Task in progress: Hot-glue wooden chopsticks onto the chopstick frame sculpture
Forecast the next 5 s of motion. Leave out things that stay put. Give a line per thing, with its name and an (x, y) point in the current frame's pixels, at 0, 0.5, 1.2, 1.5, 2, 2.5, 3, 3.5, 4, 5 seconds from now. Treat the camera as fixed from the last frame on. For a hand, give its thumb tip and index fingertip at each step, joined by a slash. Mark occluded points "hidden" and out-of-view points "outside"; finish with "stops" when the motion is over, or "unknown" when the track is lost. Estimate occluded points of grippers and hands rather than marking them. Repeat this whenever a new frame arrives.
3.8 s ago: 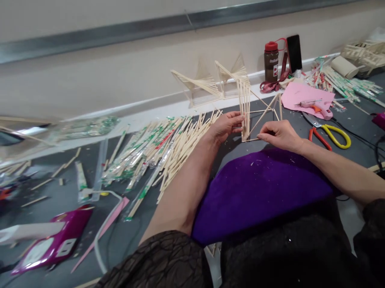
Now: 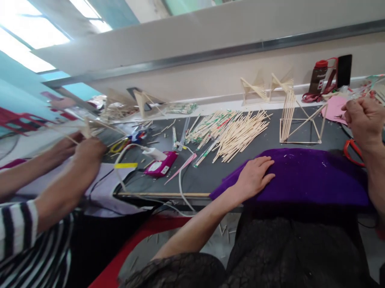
left hand: (274, 175)/(275, 163) (271, 173)/(275, 164) (276, 142)/(285, 153) (283, 132)/(294, 138) (270, 129)/(267, 134) (244, 120)/(246, 122) (288, 147)/(289, 159) (283, 145)/(280, 146) (270, 141)/(269, 138) (287, 157)/(296, 145)
right hand: (344, 105)/(340, 111) (258, 204)/(266, 202) (288, 138)/(269, 140) (303, 126)/(279, 126) (312, 125)/(295, 119) (352, 101)/(337, 105) (282, 147)/(276, 147) (369, 72)/(354, 92) outside unknown

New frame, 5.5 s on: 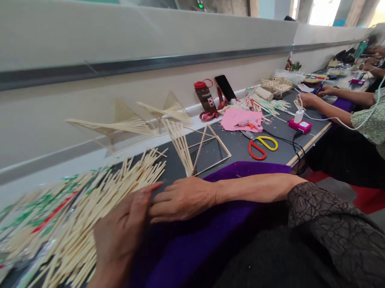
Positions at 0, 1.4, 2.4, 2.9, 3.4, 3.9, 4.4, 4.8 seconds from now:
bare wooden chopstick: hidden hidden hidden hidden hidden (104, 162) (133, 173) (147, 167)
left hand: (149, 189)/(162, 185) (132, 212)/(137, 203) unknown

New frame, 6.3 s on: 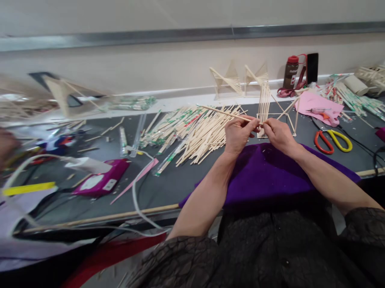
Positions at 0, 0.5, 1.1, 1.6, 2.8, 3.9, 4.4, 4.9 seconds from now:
bare wooden chopstick: (230, 114) (238, 128) (239, 117) (256, 121) (280, 92) (268, 92) (271, 110) (270, 110)
left hand: (260, 119)/(258, 122) (262, 124)/(259, 126) (256, 108)/(252, 123) (267, 113)/(264, 125) (247, 104)/(262, 112) (258, 118)/(258, 139) (270, 131)/(276, 137) (265, 134)/(271, 135)
right hand: (264, 125)/(261, 130) (263, 125)/(258, 131) (267, 123)/(263, 128) (289, 111)/(287, 119) (305, 72)/(304, 73) (272, 66)/(274, 69) (271, 90)/(273, 89) (274, 90)/(274, 89)

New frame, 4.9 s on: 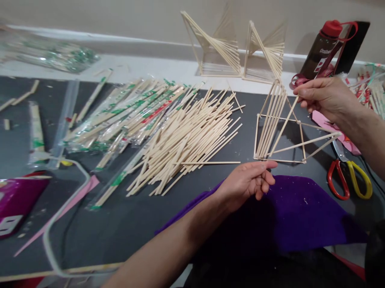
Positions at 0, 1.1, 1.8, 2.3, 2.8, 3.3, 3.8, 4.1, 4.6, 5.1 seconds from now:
left hand: (268, 165)/(277, 166) (263, 164)/(271, 161) (265, 165)/(270, 164) (266, 167)/(269, 167) stops
right hand: (295, 93)/(296, 93) (289, 98)/(293, 97) (286, 99)/(294, 97) (289, 101)/(288, 98) stops

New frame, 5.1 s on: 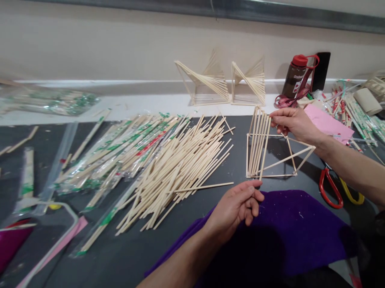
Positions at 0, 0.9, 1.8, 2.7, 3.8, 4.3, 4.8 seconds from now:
left hand: (259, 186)/(262, 185) (260, 188)/(262, 185) (257, 187)/(261, 183) (258, 180)/(264, 182) (261, 178)/(268, 183) stops

